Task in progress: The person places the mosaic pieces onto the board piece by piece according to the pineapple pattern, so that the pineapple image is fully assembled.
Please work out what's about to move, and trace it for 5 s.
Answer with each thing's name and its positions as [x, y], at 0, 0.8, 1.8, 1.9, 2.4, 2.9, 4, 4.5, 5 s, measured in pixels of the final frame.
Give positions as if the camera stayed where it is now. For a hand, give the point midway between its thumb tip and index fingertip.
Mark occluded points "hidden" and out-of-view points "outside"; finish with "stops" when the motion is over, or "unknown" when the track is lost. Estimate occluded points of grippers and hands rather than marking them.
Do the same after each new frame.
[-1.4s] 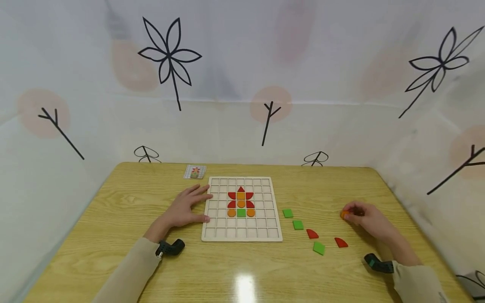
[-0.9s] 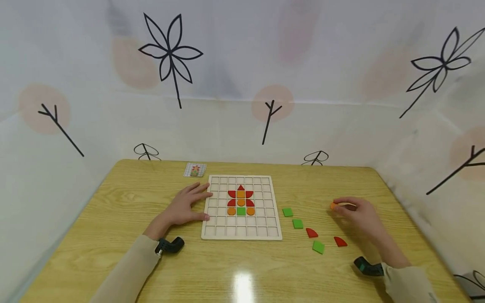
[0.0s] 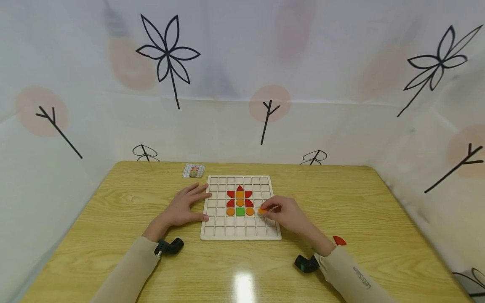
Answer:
orange round tile: [262, 211] [241, 221] stops
right hand: [272, 213] [251, 224] [249, 222] [249, 222] [251, 222] [248, 221] [297, 211] [297, 212] [299, 206]

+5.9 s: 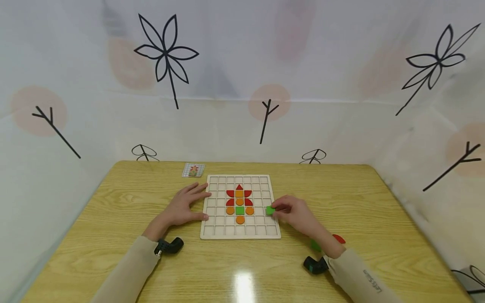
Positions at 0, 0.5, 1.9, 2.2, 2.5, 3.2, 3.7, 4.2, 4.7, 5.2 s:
green square tile: [271, 210] [256, 219] [252, 220] stops
green square tile: [296, 222] [296, 222] [296, 222] [296, 222] [296, 222] [296, 222] [295, 222] [296, 219] [283, 211] [264, 211]
right hand: [282, 213] [268, 221] [264, 220] [263, 220] [266, 217] [305, 221] [304, 225] [304, 221] [293, 210] [276, 213]

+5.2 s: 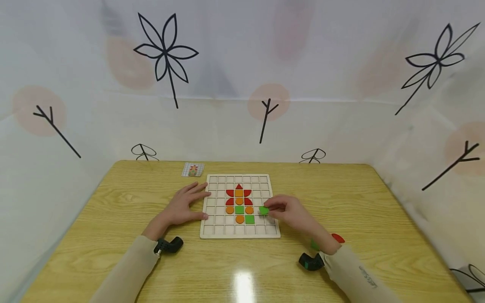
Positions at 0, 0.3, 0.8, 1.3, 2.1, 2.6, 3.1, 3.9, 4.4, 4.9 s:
green square tile: [264, 210] [250, 213] [232, 219] stops
green square tile: [314, 245] [314, 245] [314, 245] [314, 245] [314, 245] [314, 245] [316, 243] [313, 238] [299, 219] [266, 220]
right hand: [276, 212] [262, 214] [244, 220] [242, 223] [248, 217] [302, 221] [325, 243] [326, 237] [309, 218] [276, 220]

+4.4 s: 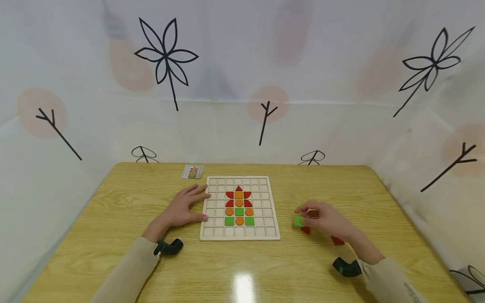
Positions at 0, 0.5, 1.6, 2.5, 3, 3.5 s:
green square tile: [299, 221] [265, 222] [242, 231] stops
right hand: [309, 220] [276, 222] [252, 231] [249, 232] [256, 222] [304, 213]

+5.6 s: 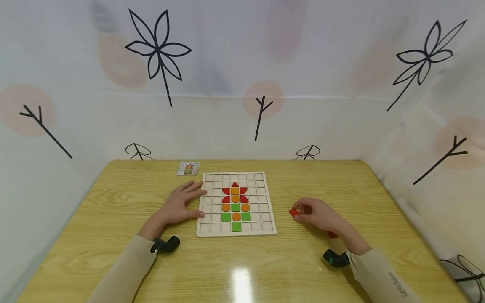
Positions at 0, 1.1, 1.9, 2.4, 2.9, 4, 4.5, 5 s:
red quarter-circle tile: hidden [276, 209] [248, 225] stops
red quarter-circle tile: [332, 235] [332, 235] [332, 235] [332, 235] [332, 235] [332, 235] [327, 230] [321, 224]

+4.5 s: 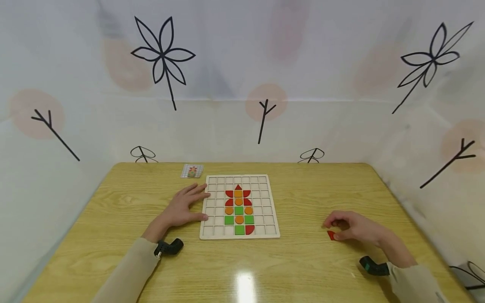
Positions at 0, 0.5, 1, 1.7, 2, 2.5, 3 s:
red quarter-circle tile: [331, 235] [325, 228] [320, 223] [266, 223] [245, 223] [232, 225] [231, 230]
right hand: [339, 232] [334, 229] [330, 225] [276, 224] [256, 223] [239, 226] [239, 229]

